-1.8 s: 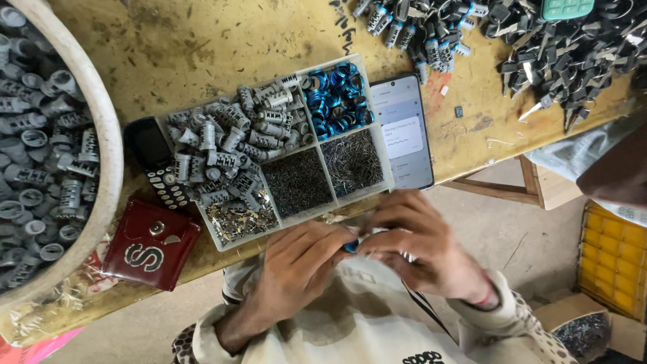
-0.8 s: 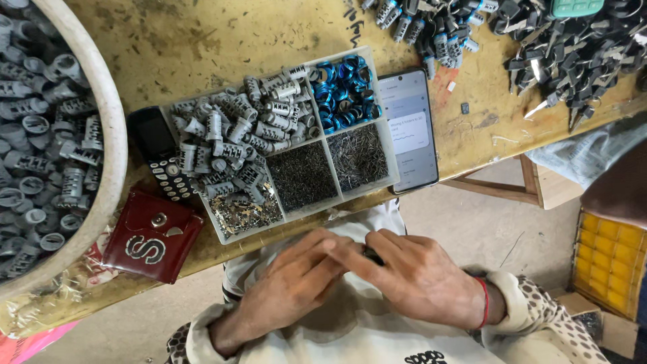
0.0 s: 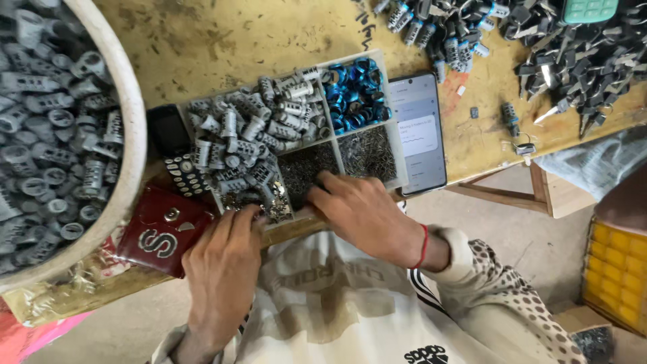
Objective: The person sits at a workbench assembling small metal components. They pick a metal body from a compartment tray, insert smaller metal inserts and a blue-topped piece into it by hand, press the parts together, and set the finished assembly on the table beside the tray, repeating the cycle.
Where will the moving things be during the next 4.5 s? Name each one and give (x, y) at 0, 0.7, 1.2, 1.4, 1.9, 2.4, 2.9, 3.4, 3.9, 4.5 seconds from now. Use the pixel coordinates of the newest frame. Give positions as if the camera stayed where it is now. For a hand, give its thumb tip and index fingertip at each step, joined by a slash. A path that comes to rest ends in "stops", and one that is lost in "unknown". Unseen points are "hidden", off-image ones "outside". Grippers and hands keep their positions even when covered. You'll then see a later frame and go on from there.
small metal shutter insert: hidden hidden hidden (298, 233) (314, 224) (329, 208) (329, 211) (319, 213) (324, 227) (334, 220)
left hand: (258, 220)/(252, 211) (262, 235)/(253, 221) (286, 237)/(282, 226) (296, 238)/(292, 226) (308, 228)/(306, 216) (323, 215)/(324, 200) (322, 218)/(324, 201) (311, 218)/(313, 205) (314, 232)/(318, 222) (328, 226)/(328, 216)
right hand: (321, 210)/(325, 201) (321, 199)/(321, 187) (318, 197)/(323, 190) (317, 197)/(323, 188) (329, 198)/(331, 186) (343, 203)/(336, 207) (338, 206)/(329, 205) (329, 213)/(324, 205) (345, 208)/(342, 194) (370, 193)/(370, 182)

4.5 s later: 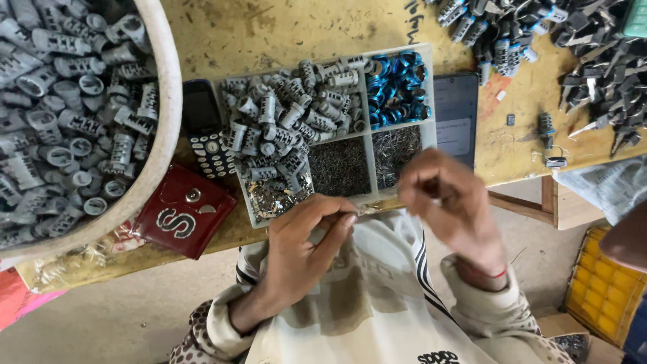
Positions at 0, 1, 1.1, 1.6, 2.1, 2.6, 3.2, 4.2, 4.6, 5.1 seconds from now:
small metal shutter insert: (355, 214) (345, 218) (351, 222) (361, 227) (364, 227) (362, 230) (355, 225) (351, 232) (357, 227) (346, 235)
left hand: (347, 219)/(349, 209) (338, 223)/(346, 214) (345, 225)/(352, 217) (352, 231)/(357, 224) (355, 230)/(361, 221) (354, 233)/(361, 228) (351, 230)/(352, 219) (342, 234)/(346, 228) (347, 230)/(353, 222) (341, 236)/(348, 231)
right hand: (395, 190)/(397, 180) (446, 155)/(453, 153) (478, 122)/(482, 121) (397, 227)/(400, 222) (368, 229)/(375, 219) (376, 222)/(372, 226) (375, 228)/(382, 219) (360, 235)/(365, 224) (363, 230)/(373, 223) (362, 237)/(359, 234)

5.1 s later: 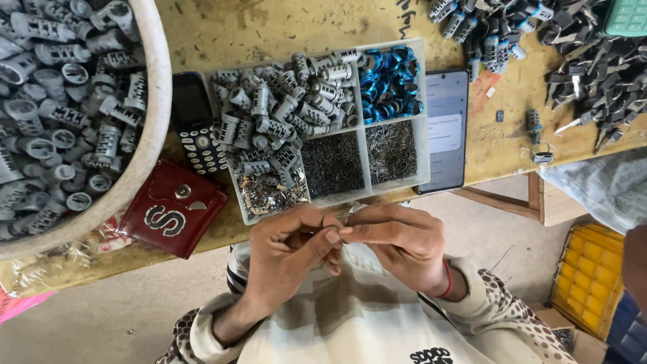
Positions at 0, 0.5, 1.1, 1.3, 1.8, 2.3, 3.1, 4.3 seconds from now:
grey slotted lock cylinder body: hidden hidden hidden hidden hidden (352, 79) (344, 227) (344, 213)
small metal shutter insert: (339, 233) (337, 238) (341, 246) (338, 239) (344, 251) (359, 251) (342, 232) (344, 216)
left hand: (334, 234)/(340, 228) (332, 242)/(336, 232) (335, 251)/(341, 243) (335, 244)/(340, 239) (337, 252)/(341, 247) (351, 254)/(356, 244) (335, 237)/(334, 232) (344, 228)/(339, 218)
right hand: (355, 234)/(352, 230) (352, 243)/(346, 233) (359, 244)/(352, 238) (352, 241)/(353, 235) (359, 249)/(351, 232) (357, 91)/(366, 74) (366, 221)/(343, 214) (373, 215)/(353, 201)

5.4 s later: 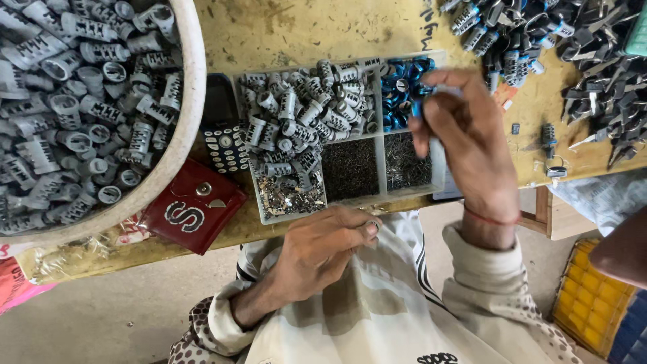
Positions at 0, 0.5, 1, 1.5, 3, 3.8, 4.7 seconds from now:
grey lock cylinder with blue cap: (549, 135) (549, 135) (549, 135) (548, 143) (357, 211) hidden hidden
black-headed keys on a ring: (556, 169) (556, 169) (556, 169) (565, 180) (367, 238) hidden hidden
grey slotted lock cylinder body: (372, 224) (370, 225) (364, 252) (372, 249) (349, 239) hidden hidden
blue metal cap: (426, 92) (378, 224) (370, 254) (379, 252) (356, 239) hidden hidden
left hand: (362, 239)/(370, 235) (362, 238)/(362, 232) (366, 260)/(377, 228) (374, 258)/(383, 235) (360, 259)/(347, 248) (281, 205)/(276, 199) (285, 217)/(280, 206)
right hand: (427, 113)/(420, 102) (389, 231)/(375, 218) (378, 254)/(381, 225) (543, 173)/(568, 168) (362, 271)/(360, 221) (353, 190)/(351, 177) (350, 191)/(352, 180)

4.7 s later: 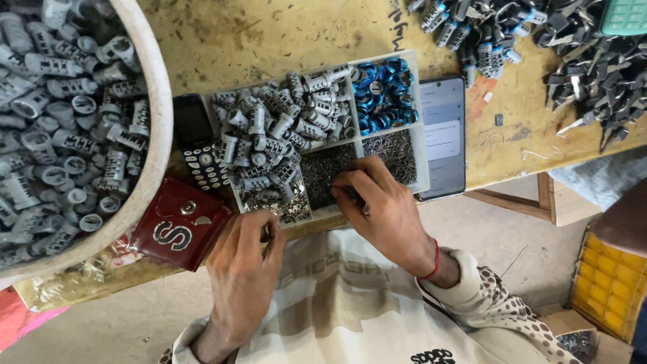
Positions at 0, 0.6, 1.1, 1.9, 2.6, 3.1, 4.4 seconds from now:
small metal shutter insert: hidden hidden hidden hidden hidden (290, 224) (341, 231)
left hand: (278, 226)/(271, 215) (282, 218)/(275, 214) (280, 217)/(272, 213) (282, 218)/(277, 209) (278, 225)/(271, 220) (287, 231)/(277, 220) (333, 233)/(335, 222)
right hand: (339, 195)/(340, 184) (340, 193)/(339, 184) (341, 196)/(342, 185) (343, 196)/(342, 186) (347, 196)/(348, 186) (347, 193)/(350, 183) (349, 228)/(354, 205)

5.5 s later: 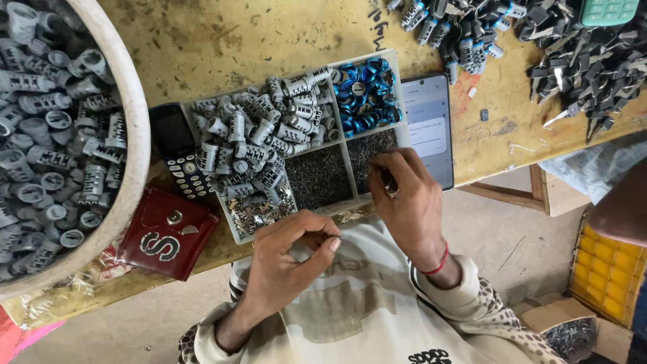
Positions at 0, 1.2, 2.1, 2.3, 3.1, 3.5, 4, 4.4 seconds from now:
grey slotted lock cylinder body: hidden hidden hidden hidden (316, 120) (339, 242) (331, 239) (326, 230)
small metal shutter insert: (340, 238) (340, 238) (334, 245) (326, 252) (332, 256) (315, 274) (326, 241) hidden
left hand: (331, 242)/(334, 234) (331, 243)/(333, 235) (328, 246)/(329, 239) (324, 260)/(326, 254) (327, 259)/(325, 253) (312, 269)/(317, 263) (322, 249)/(318, 248) (318, 243)/(313, 244)
right hand: (373, 169)/(377, 161) (366, 174)/(374, 168) (337, 250)/(345, 235) (337, 261)/(337, 251) (320, 133)/(323, 115) (337, 257)/(333, 226) (340, 236)/(328, 221) (363, 247)/(328, 229)

